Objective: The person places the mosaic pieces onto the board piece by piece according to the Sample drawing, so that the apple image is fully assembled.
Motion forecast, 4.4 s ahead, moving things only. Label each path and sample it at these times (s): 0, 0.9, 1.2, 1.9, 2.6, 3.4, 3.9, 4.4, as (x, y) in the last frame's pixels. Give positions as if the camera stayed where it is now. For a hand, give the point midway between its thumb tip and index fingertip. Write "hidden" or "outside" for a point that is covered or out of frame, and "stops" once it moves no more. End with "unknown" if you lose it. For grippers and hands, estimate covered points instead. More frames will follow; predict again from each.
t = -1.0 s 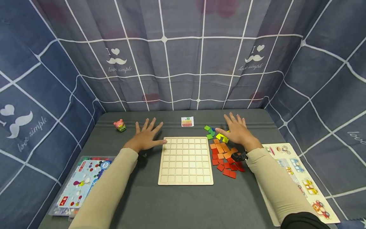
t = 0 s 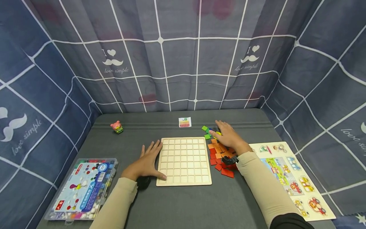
right hand: (212, 126) (210, 126) (208, 128) stops

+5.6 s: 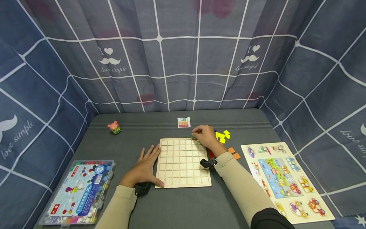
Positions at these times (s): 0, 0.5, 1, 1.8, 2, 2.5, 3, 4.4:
dark green quarter-circle tile: (193, 137) (186, 140) (183, 142) stops
right hand: (191, 134) (184, 137) (180, 140) (180, 141) (180, 141) (181, 141) (185, 138) (206, 128)

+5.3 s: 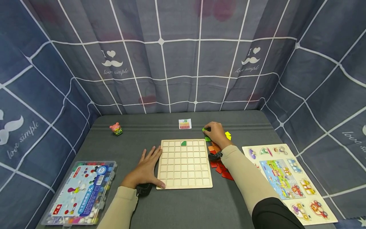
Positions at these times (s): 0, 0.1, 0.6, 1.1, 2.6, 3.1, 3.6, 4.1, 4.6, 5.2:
light green square tile: (204, 130) (204, 130) (203, 131) (200, 134) (189, 143) stops
right hand: (203, 130) (202, 130) (202, 131) (198, 135) (187, 145) (187, 145) (192, 141) (205, 133) (211, 132) (206, 140)

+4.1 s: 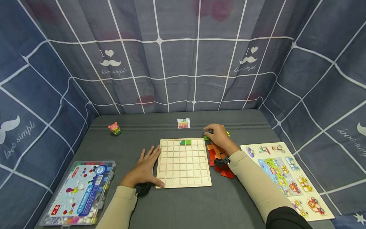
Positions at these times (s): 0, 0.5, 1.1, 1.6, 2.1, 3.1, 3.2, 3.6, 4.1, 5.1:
light green square tile: (206, 138) (206, 138) (207, 138) (207, 137) (205, 136) (191, 141) (190, 142) (185, 146) (182, 148) (182, 148)
right hand: (203, 132) (209, 132) (204, 139) (205, 138) (203, 137) (189, 142) (188, 143) (183, 147) (180, 149) (179, 149)

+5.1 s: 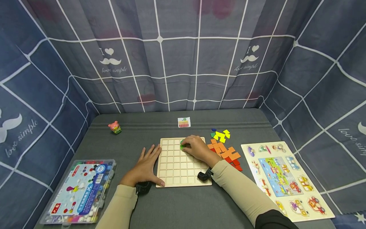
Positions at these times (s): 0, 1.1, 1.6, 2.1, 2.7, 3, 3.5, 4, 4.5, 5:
dark green quarter-circle tile: (213, 134) (213, 134) (213, 134) (213, 135) (213, 135) (212, 135) (204, 137) (194, 143) (190, 146) (189, 147)
right hand: (179, 148) (202, 136) (212, 135) (211, 135) (210, 136) (208, 135) (200, 139) (190, 145) (186, 148) (185, 148)

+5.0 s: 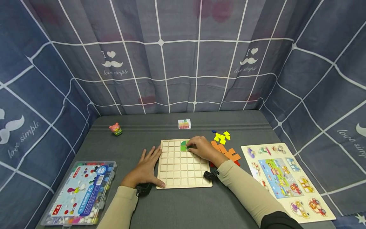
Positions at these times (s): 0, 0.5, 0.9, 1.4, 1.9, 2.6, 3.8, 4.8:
small dark blue tile: (214, 132) (214, 132) (214, 132) (214, 132) (214, 131) (214, 131) (189, 138) (177, 149)
right hand: (185, 149) (186, 149) (191, 142) (209, 132) (212, 132) (213, 131) (186, 139) (174, 150)

